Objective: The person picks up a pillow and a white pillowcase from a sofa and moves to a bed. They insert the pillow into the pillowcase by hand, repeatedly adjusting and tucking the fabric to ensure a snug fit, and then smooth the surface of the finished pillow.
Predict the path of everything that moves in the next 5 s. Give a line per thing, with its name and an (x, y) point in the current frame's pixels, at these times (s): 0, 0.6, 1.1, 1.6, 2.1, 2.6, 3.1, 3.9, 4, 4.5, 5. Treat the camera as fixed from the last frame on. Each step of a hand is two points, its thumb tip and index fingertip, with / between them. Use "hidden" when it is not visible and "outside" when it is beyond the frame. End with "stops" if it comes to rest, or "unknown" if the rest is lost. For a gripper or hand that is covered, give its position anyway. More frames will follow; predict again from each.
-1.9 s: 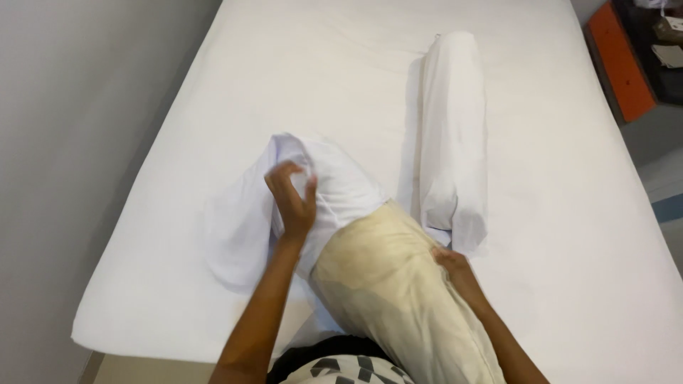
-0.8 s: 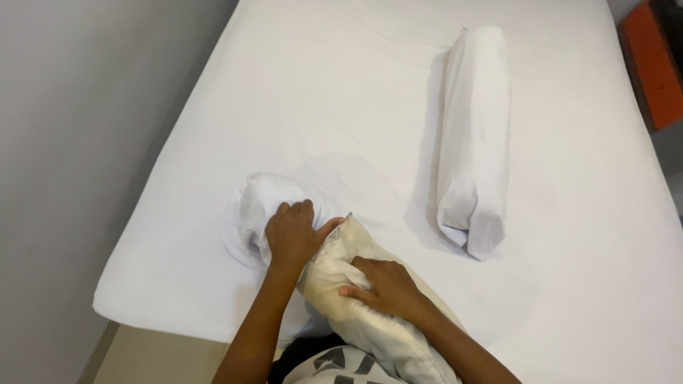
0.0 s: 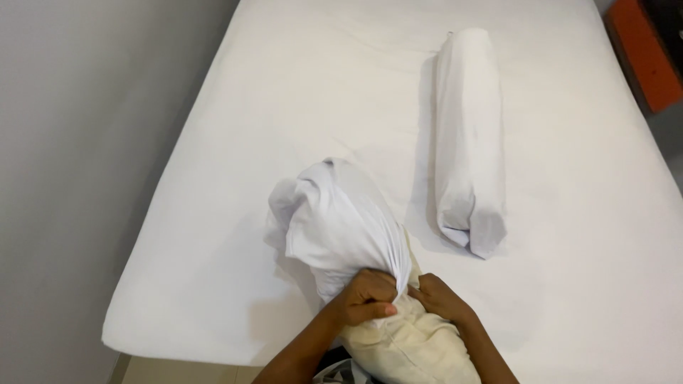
yellowed cream pillow: (406, 336) (458, 279) (437, 268) (444, 287) (448, 292) (470, 323) (476, 313) (442, 265) (445, 261) (449, 262) (413, 293)
white pillowcase: (339, 226) (352, 192) (335, 210) (345, 219) (339, 211) (339, 230) (359, 236) (352, 196) (355, 195) (356, 199) (352, 172)
left hand: (395, 308)/(368, 307) (341, 298)/(337, 300) (345, 270)/(337, 275) (352, 304)/(344, 313) (380, 248)/(360, 234) (408, 259)/(407, 252) (373, 213)/(369, 201) (374, 269)/(351, 256) (366, 267)/(348, 261) (354, 266)/(336, 261) (376, 206)/(360, 206)
right hand: (409, 285)/(421, 289) (411, 259)/(415, 256) (364, 284)/(377, 277) (397, 241)/(398, 238) (387, 242)/(407, 232) (388, 279)/(391, 278) (400, 287)/(421, 257) (415, 244)/(427, 233) (380, 285)/(398, 270) (375, 285)/(389, 286) (440, 262)/(441, 271)

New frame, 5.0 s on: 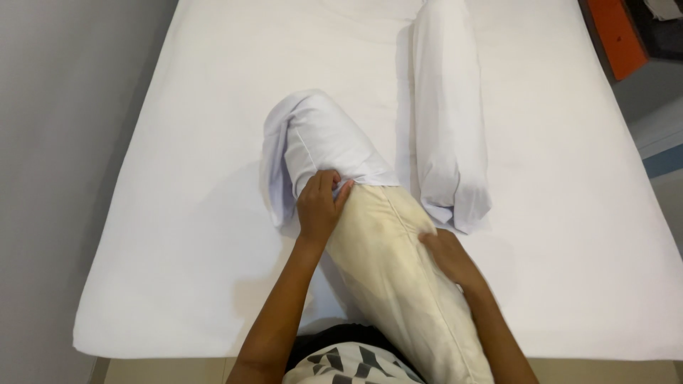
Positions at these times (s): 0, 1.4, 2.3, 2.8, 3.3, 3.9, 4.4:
yellowed cream pillow: (395, 267) (368, 263) (367, 256) (373, 253) (367, 268) (395, 285) (375, 243)
white pillowcase: (326, 147) (327, 159) (337, 161) (358, 149) (348, 136) (356, 146) (344, 127)
left hand: (353, 182)/(336, 183) (295, 179)/(282, 152) (335, 109)/(319, 121) (401, 105)/(392, 104) (401, 167)/(390, 169) (405, 219)/(393, 219) (374, 202)/(378, 185)
right hand: (420, 234)/(422, 243) (358, 245)/(360, 227) (348, 252)/(372, 223) (375, 231)/(390, 220) (352, 241)/(366, 225) (394, 223)/(395, 210) (437, 226)/(434, 222)

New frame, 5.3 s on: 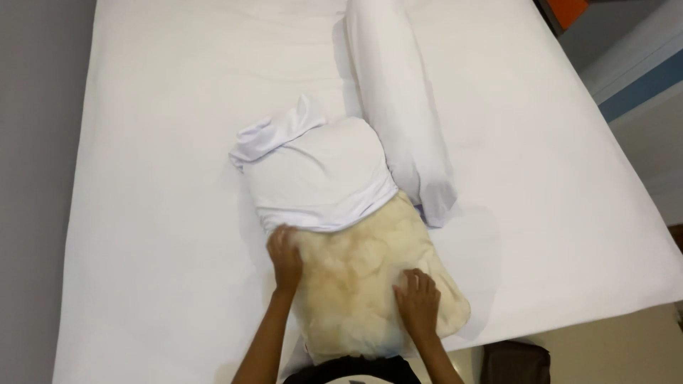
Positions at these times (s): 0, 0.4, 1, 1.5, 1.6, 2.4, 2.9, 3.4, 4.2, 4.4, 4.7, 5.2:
yellowed cream pillow: (357, 272) (361, 259) (334, 273) (326, 273) (328, 274) (350, 259) (379, 256) (367, 295) (358, 268) (357, 269) (356, 273) (352, 284)
white pillowcase: (315, 171) (318, 163) (280, 143) (277, 149) (289, 147) (330, 140) (359, 146) (384, 179) (370, 157) (377, 162) (374, 146) (355, 126)
left hand: (298, 247)/(294, 231) (279, 217)/(277, 212) (323, 190)/(323, 174) (279, 189)/(263, 183) (297, 187)/(285, 182) (307, 225)/(300, 213) (376, 179)/(368, 171) (437, 289)/(425, 297) (307, 209)/(292, 188) (319, 207)/(292, 188) (314, 191)/(312, 180) (325, 211)/(317, 234)
right hand: (391, 288)/(408, 270) (354, 282)/(362, 286) (375, 246)/(379, 254) (325, 248)/(335, 243) (323, 250)/(336, 245) (379, 226)/(383, 231) (403, 270)/(427, 254) (422, 263)/(418, 266) (396, 281)/(431, 256) (400, 279)/(436, 261) (426, 268)/(433, 259) (400, 228)/(404, 221)

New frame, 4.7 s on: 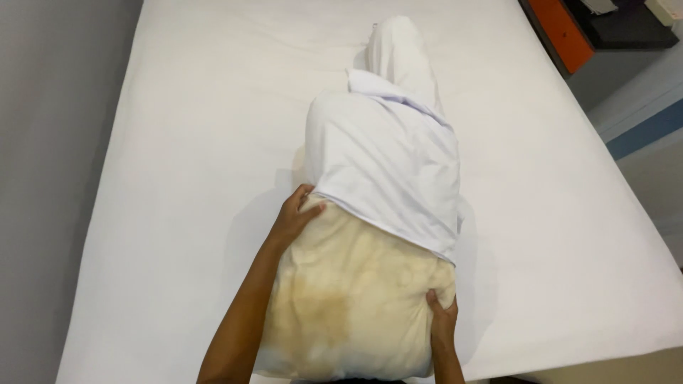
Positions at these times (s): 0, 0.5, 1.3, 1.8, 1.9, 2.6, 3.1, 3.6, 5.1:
yellowed cream pillow: (357, 288) (352, 299) (330, 281) (348, 285) (362, 293) (332, 286) (332, 301) (295, 297) (321, 311)
white pillowcase: (384, 165) (370, 143) (313, 155) (315, 157) (325, 171) (227, 211) (239, 215) (226, 207) (303, 205)
left hand: (323, 203)/(322, 192) (334, 221)/(325, 243) (329, 207)/(334, 203) (328, 210)/(329, 218) (344, 239)/(349, 249) (252, 244)/(250, 254) (298, 286)/(271, 267) (220, 281)/(220, 279) (352, 268)/(349, 254)
right hand: (428, 290)/(435, 281) (403, 248)/(408, 241) (296, 256)/(318, 257) (353, 228)/(353, 235) (370, 230)/(369, 234) (270, 287)/(281, 260) (340, 251)/(353, 230) (332, 237)/(346, 238) (354, 303)/(366, 280)

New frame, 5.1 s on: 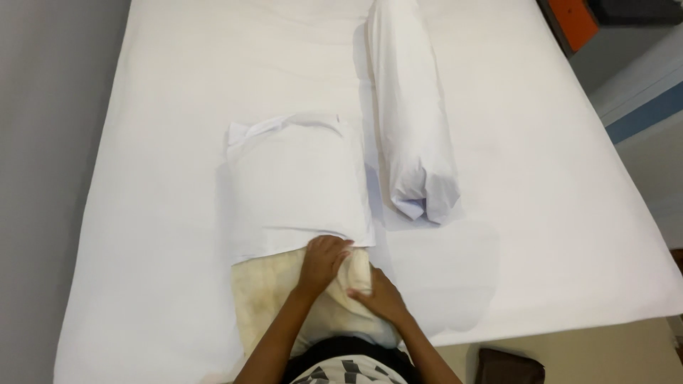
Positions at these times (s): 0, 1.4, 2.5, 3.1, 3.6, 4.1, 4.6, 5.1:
yellowed cream pillow: (315, 293) (317, 272) (369, 265) (364, 298) (358, 270) (343, 279) (355, 311) (340, 304)
white pillowcase: (297, 187) (311, 158) (365, 145) (371, 171) (373, 157) (343, 154) (347, 211) (329, 203)
left hand: (346, 251)/(343, 237) (286, 222)/(280, 201) (393, 199)/(391, 194) (389, 272)/(392, 269) (305, 195)/(310, 194) (303, 214)/(298, 225) (299, 300)/(296, 305) (286, 284)/(282, 292)
right hand: (348, 285)/(362, 263) (369, 258)/(385, 242) (401, 227)/(418, 223) (402, 264)/(415, 244) (409, 235)/(417, 218) (415, 245)/(416, 251) (431, 285)/(427, 281) (344, 135)/(346, 135)

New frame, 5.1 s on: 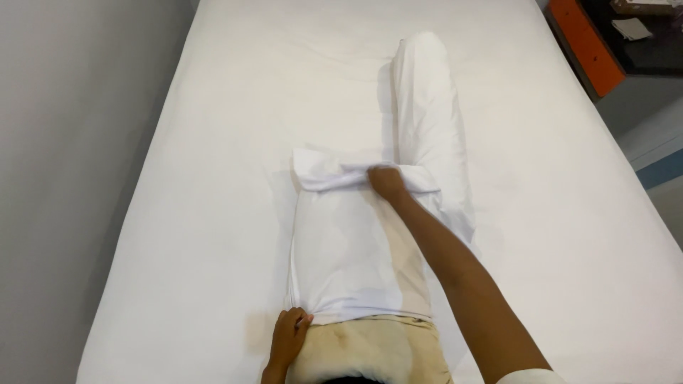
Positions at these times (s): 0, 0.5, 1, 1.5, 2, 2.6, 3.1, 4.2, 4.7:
yellowed cream pillow: (363, 343) (370, 354) (338, 333) (355, 347) (321, 377) (380, 334) (392, 313) (381, 313) (415, 301)
white pillowcase: (357, 237) (371, 237) (392, 207) (409, 216) (249, 235) (298, 221) (343, 200) (349, 210) (362, 205)
left hand: (310, 317)/(305, 325) (296, 322)/(294, 307) (320, 271)/(320, 268) (325, 261)/(332, 259) (270, 338)/(286, 328) (382, 278)/(375, 285) (397, 282)/(381, 259) (324, 294)/(307, 276) (352, 264)/(357, 274)
right hand: (376, 171)/(378, 171) (380, 295)/(384, 257) (344, 262)/(342, 250) (353, 283)/(347, 271) (312, 369)/(319, 307) (380, 295)/(390, 287) (436, 259)/(448, 264) (395, 312)/(414, 287) (355, 306)/(378, 292)

